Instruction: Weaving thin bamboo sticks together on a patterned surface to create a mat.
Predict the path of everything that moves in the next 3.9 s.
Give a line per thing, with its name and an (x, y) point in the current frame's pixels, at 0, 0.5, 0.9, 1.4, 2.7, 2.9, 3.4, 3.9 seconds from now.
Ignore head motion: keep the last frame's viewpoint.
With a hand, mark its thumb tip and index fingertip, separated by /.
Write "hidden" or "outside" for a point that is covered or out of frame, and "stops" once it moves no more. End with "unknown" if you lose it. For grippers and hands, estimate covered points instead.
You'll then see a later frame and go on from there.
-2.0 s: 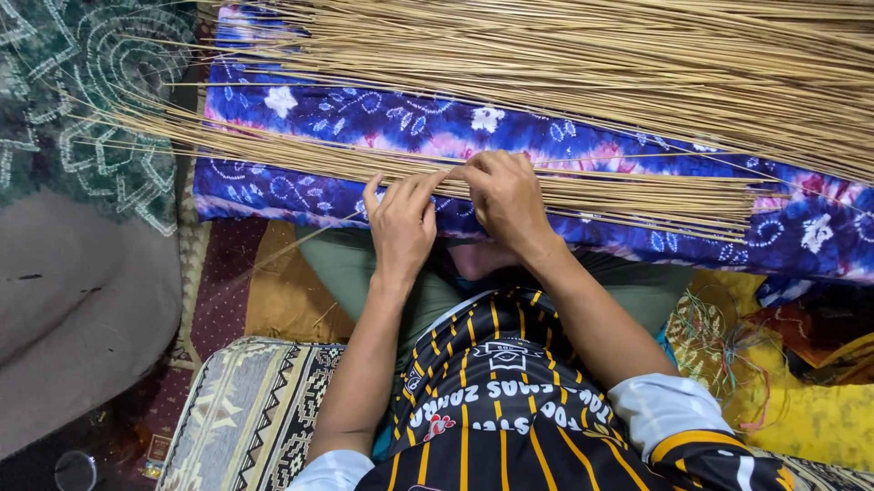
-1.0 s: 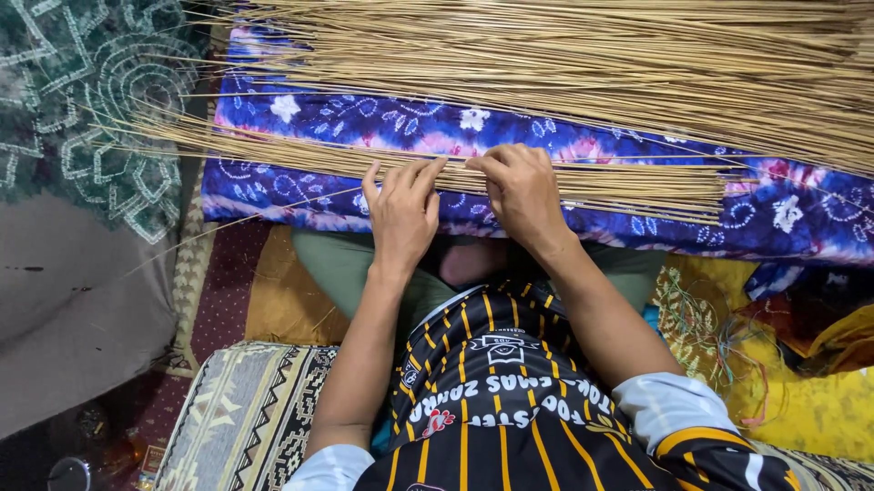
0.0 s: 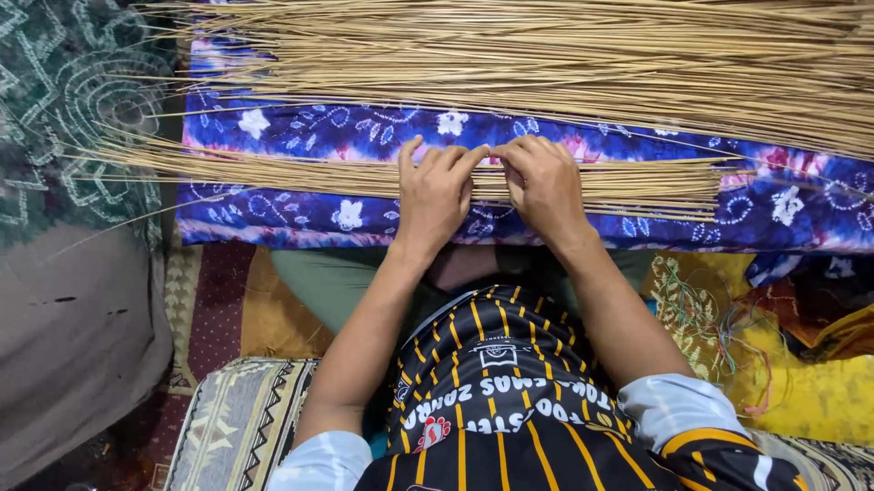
thin bamboo stick: (457, 157) (466, 160) (470, 158) (470, 155) (473, 160) (473, 162) (475, 175) (478, 171)
left hand: (466, 172)/(487, 149) (476, 172)/(496, 152) (486, 172)/(504, 151) (483, 170)/(498, 152) (493, 172)/(503, 157) (507, 172)/(507, 160) (504, 175)/(493, 179) (505, 180)/(497, 179)
right hand: (505, 156)/(493, 157) (514, 160)/(504, 159) (525, 159)/(515, 159) (535, 158)/(523, 156) (530, 163)/(526, 155) (533, 165)/(531, 160) (530, 177)/(536, 179) (533, 181)/(548, 186)

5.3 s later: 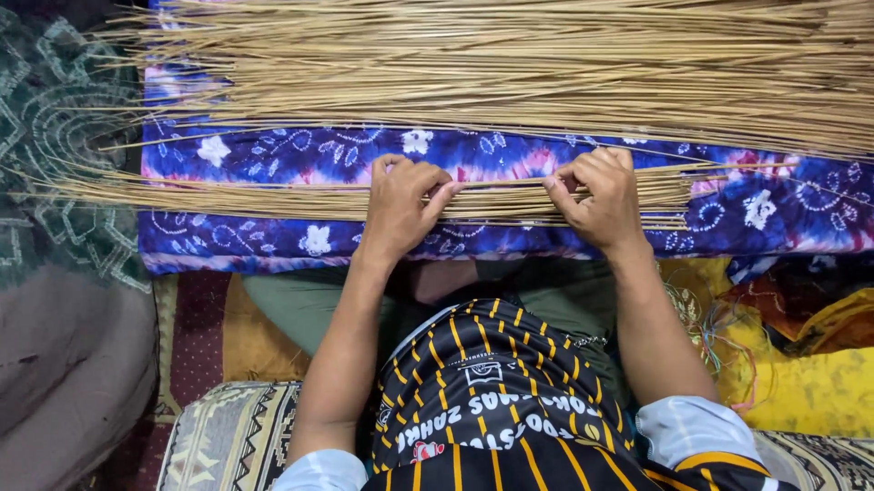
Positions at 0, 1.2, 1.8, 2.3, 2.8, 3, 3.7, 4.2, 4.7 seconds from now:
left hand: (458, 187)/(450, 188) (464, 179)/(459, 177) (498, 185)/(496, 184) (500, 182)/(493, 183) (487, 185)/(476, 186) (478, 185)/(470, 182) (501, 189)/(498, 184) (493, 185)/(482, 186) (515, 201)/(512, 194)
right hand: (544, 177)/(559, 182) (590, 169)/(608, 173) (543, 183)/(545, 181) (515, 182)/(511, 180) (525, 183)/(539, 189) (524, 183)/(532, 185) (529, 183)/(539, 187) (540, 175)/(563, 189) (542, 181)/(559, 199)

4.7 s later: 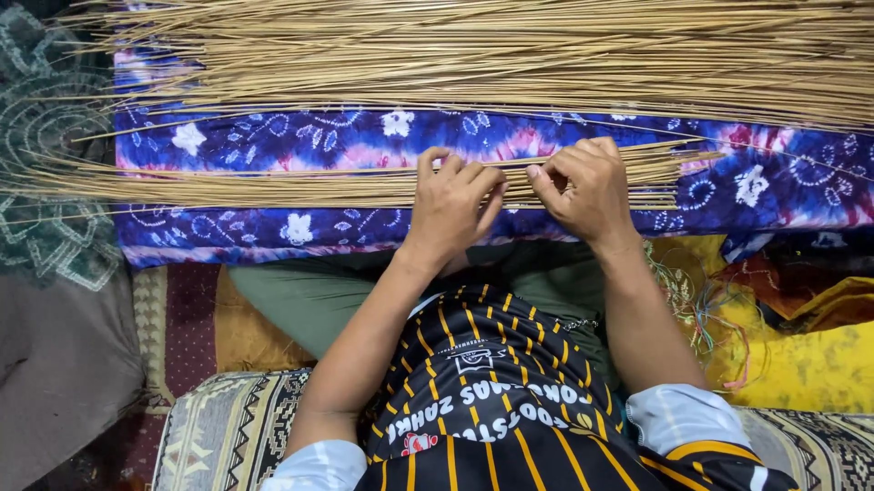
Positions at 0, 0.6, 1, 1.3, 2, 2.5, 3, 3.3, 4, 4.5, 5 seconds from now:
thin bamboo stick: (457, 166) (471, 164) (476, 163) (474, 164) (477, 164) (476, 163) (476, 159) (475, 158) (473, 151) (464, 154) (457, 154)
left hand: (504, 186)/(501, 179) (488, 175)/(486, 172) (496, 174)/(498, 168) (513, 176)/(515, 161) (522, 165)/(520, 164) (518, 170)/(527, 162) (486, 167)/(501, 151) (484, 166)/(500, 151) (461, 163)/(482, 144) (450, 166)/(471, 148) (446, 165)/(470, 145)
right hand: (532, 165)/(549, 183) (539, 155)/(558, 171) (535, 166)/(557, 168) (549, 162)/(558, 158) (548, 159)/(562, 165) (547, 166)/(548, 158) (567, 163)/(558, 154) (571, 161)/(558, 152) (592, 154)/(579, 142) (580, 154)/(568, 146) (578, 157)/(562, 146)

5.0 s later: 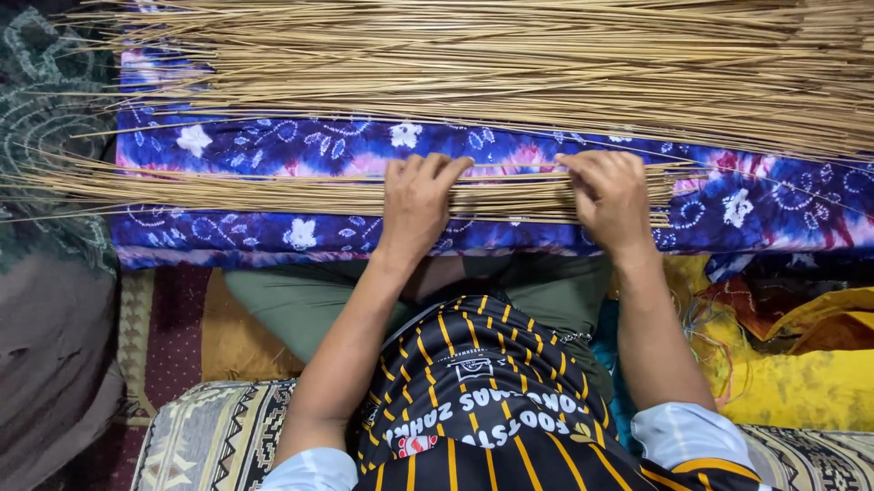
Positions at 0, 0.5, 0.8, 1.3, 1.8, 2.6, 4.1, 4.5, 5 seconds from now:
thin bamboo stick: (457, 166) (449, 168) (447, 177) (449, 176) (449, 177) (449, 176) (437, 176) (436, 153) (439, 148)
left hand: (447, 176)/(471, 159) (425, 179)/(446, 161) (455, 188)/(475, 172) (445, 184)/(465, 170) (425, 187)/(444, 171) (419, 185)/(427, 162) (396, 177)/(401, 171) (347, 175)/(362, 158) (297, 184)/(311, 161)
right hand: (572, 174)/(557, 163) (568, 171)/(548, 164) (535, 178)/(517, 176) (536, 177)/(520, 173) (539, 182)/(519, 166) (533, 173)/(521, 168) (498, 172)/(497, 163) (527, 158)/(515, 152) (574, 143)/(562, 138)

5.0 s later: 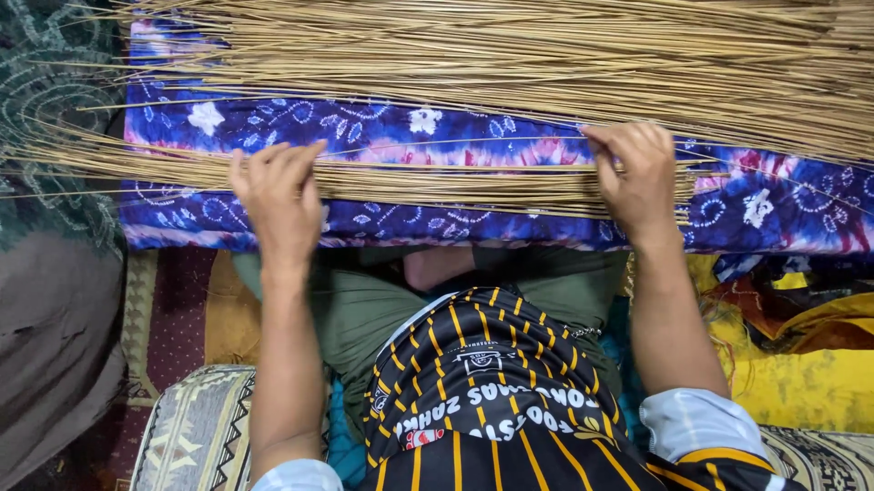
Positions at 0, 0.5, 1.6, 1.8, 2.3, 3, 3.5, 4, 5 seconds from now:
thin bamboo stick: (457, 139) (456, 135) (459, 120) (460, 45) (467, 103) (478, 22) (470, 125) (472, 70) (521, 169)
left hand: (309, 169)/(326, 146) (203, 165)/(206, 142) (137, 171)/(141, 150) (165, 174)/(169, 146) (136, 194)/(155, 159) (177, 194)/(187, 168) (143, 193)/(156, 175) (166, 191)/(176, 165) (402, 54)/(417, 17)
right hand: (594, 141)/(583, 135) (700, 147)/(701, 144) (773, 156)/(778, 156) (772, 154)/(780, 159) (796, 165)/(802, 167) (787, 166)/(798, 170) (787, 177)/(799, 180) (787, 168)/(797, 176) (609, 50)/(604, 43)

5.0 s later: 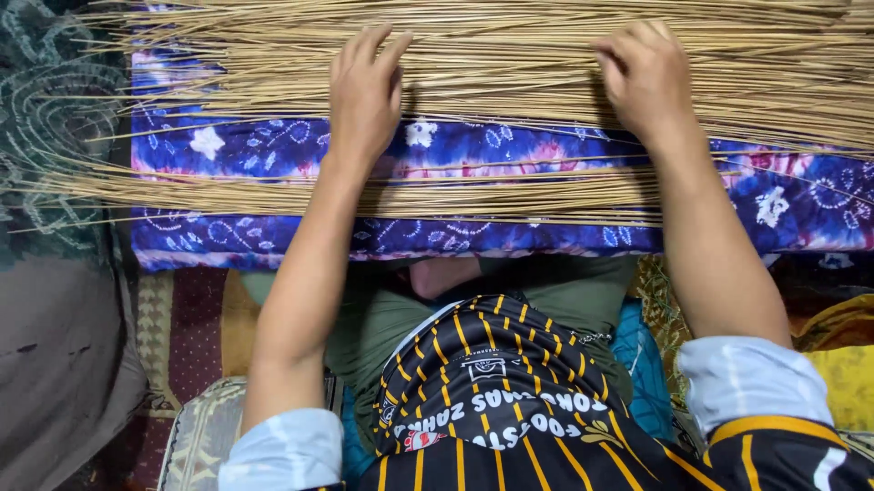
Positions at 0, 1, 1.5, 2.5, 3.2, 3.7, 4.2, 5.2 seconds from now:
thin bamboo stick: hidden (379, 17) outside outside (475, 64) (487, 106) (470, 121) (570, 97)
left hand: (396, 70)/(407, 33) (347, 21)/(361, 7) outside unknown
right hand: (603, 50)/(598, 44) (572, 20)/(566, 4) outside (505, 46)/outside (647, 91)/(587, 65) (792, 70)/(754, 61) (750, 85)/(736, 78) (531, 125)/(527, 140)

